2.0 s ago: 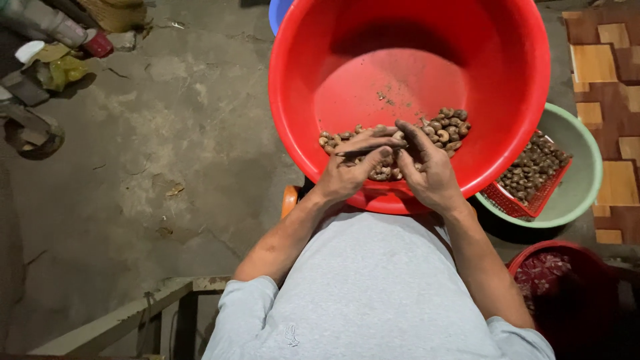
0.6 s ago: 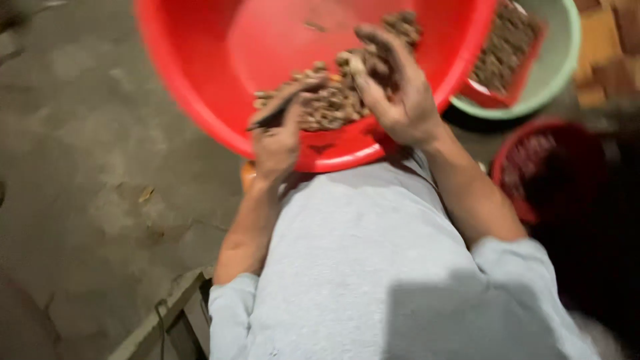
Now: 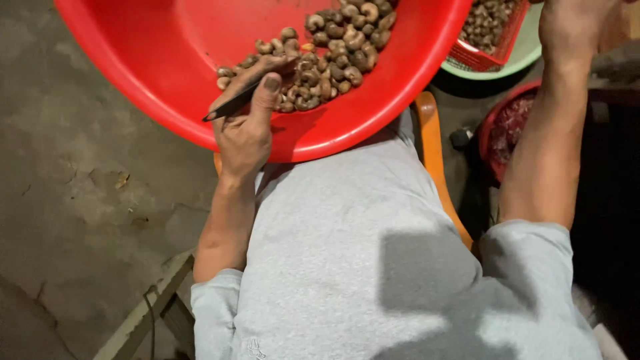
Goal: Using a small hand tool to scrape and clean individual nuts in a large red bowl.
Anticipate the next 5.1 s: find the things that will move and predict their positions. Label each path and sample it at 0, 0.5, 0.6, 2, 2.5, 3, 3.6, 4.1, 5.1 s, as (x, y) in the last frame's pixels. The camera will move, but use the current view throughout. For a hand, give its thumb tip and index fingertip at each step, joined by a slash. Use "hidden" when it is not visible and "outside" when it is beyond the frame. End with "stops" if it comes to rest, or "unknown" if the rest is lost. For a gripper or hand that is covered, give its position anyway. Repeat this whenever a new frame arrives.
small black knife: (245, 95) (245, 98) (244, 98) (254, 114) (249, 114) (243, 114) (246, 107) (250, 109) (245, 107)
left hand: (273, 80)/(278, 60) (272, 83)/(276, 65) (273, 83)/(276, 65) (285, 104)/(291, 80) (280, 100)/(288, 77) (276, 99)/(283, 78) (272, 97)/(280, 74) (277, 99)/(282, 78) (275, 85)/(280, 70)

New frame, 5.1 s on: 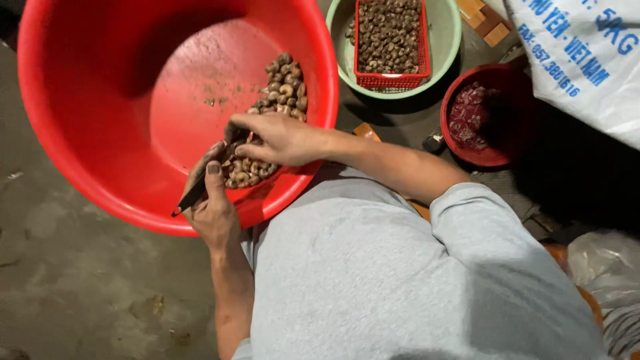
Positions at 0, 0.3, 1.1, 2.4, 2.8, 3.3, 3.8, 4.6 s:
cashew nut: hidden (238, 148) (237, 144) (255, 95) hidden hidden hidden hidden
left hand: (214, 163)/(216, 152) (214, 167)/(213, 155) (227, 166)/(226, 154) (218, 169)/(217, 158) (220, 168)/(221, 154) (220, 165)/(224, 154) (215, 164)/(218, 153) (214, 166)/(214, 156)
right hand: (243, 150)/(227, 125) (241, 160)/(230, 127) (241, 154)/(228, 132) (255, 117)/(244, 90) outside/(353, 9) (334, 13)/(342, 32) unknown

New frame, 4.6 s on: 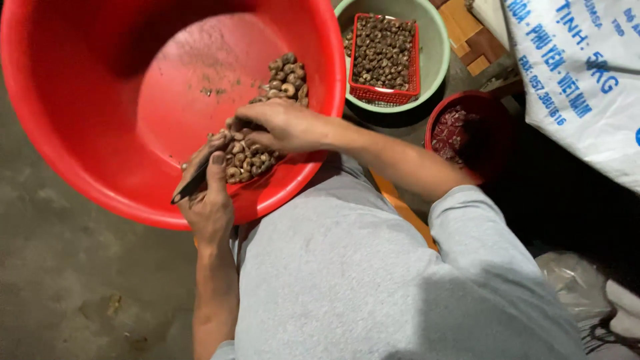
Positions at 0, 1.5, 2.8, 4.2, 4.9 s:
small black knife: (197, 178) (211, 181) (209, 184) (216, 179) (211, 183)
left hand: (218, 155)/(219, 144) (233, 157)/(233, 146) (231, 160)/(232, 147) (238, 162)/(238, 150) (234, 160)/(232, 150)
right hand: (251, 138)/(238, 123) (250, 151)/(235, 124) (250, 158)/(239, 128) stops

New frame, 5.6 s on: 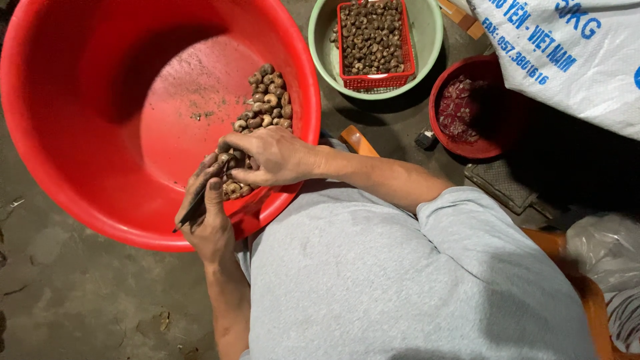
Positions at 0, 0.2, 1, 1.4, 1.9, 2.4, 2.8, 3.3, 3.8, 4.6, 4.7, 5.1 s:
small black knife: (198, 205) (192, 207) (195, 201) (198, 199) (191, 199) (192, 196) (185, 202) (192, 201) stops
left hand: (215, 180)/(212, 169) (210, 182)/(207, 172) (212, 178)/(213, 170) (214, 179)/(217, 169) (208, 173)/(207, 165) (212, 171)/(210, 164) (195, 174)/(195, 165) (205, 176)/(203, 166) (214, 176)/(209, 165) stops
right hand: (232, 173)/(225, 151) (230, 177)/(228, 154) (330, 3)/(341, 14) (284, 38)/(276, 20) (248, 166)/(237, 163) (247, 167)/(253, 167) (230, 160)/(213, 139) (231, 164)/(217, 132) (229, 170)/(222, 143) (227, 166)/(221, 147) stops

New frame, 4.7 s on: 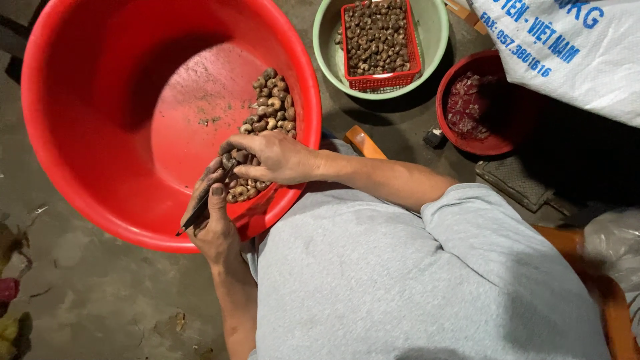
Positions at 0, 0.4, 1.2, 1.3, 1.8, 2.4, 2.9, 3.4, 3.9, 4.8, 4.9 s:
small black knife: (201, 208) (201, 208) (200, 209) (200, 210) (202, 210) (196, 203) (200, 212) (179, 220) (188, 212) (187, 219) (193, 215)
left hand: (218, 183)/(217, 173) (217, 182)/(217, 173) (215, 184)/(213, 174) (214, 184)/(210, 174) (219, 183)/(218, 174) (206, 183)/(211, 175) (207, 196)/(212, 184) (181, 199)/(183, 185) (194, 193)/(196, 183) (190, 199)/(190, 185) (198, 198)/(196, 184)
right hand: (234, 170)/(227, 154) (234, 170)/(223, 152) (234, 175)/(231, 159) (233, 174)/(230, 159) (237, 168)/(225, 157) (247, 125)/(236, 112) unknown

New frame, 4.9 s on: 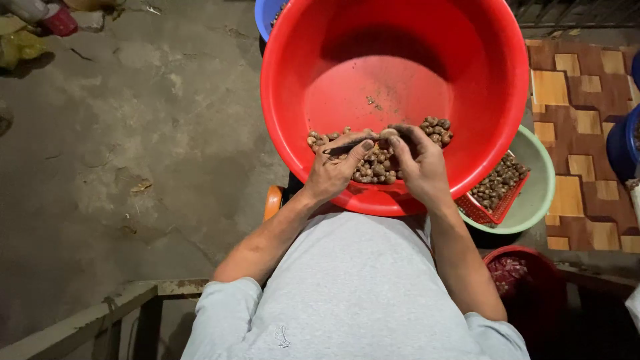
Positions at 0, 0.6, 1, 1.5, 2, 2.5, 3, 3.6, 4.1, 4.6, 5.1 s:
cashew nut: (389, 135) (385, 144) (385, 151) (387, 145) (387, 148) (388, 148) (389, 149) (392, 151) (402, 152) (558, 134) hidden
right hand: (395, 138)/(392, 126) (388, 148)/(378, 138) (385, 160)/(385, 138) (387, 156)/(387, 136) (382, 157)/(381, 138) (385, 148)/(385, 132) (391, 154)/(386, 141) (389, 162)/(388, 147) (402, 152)/(394, 146) (556, 132)/(550, 129) (516, 127)/(535, 114)

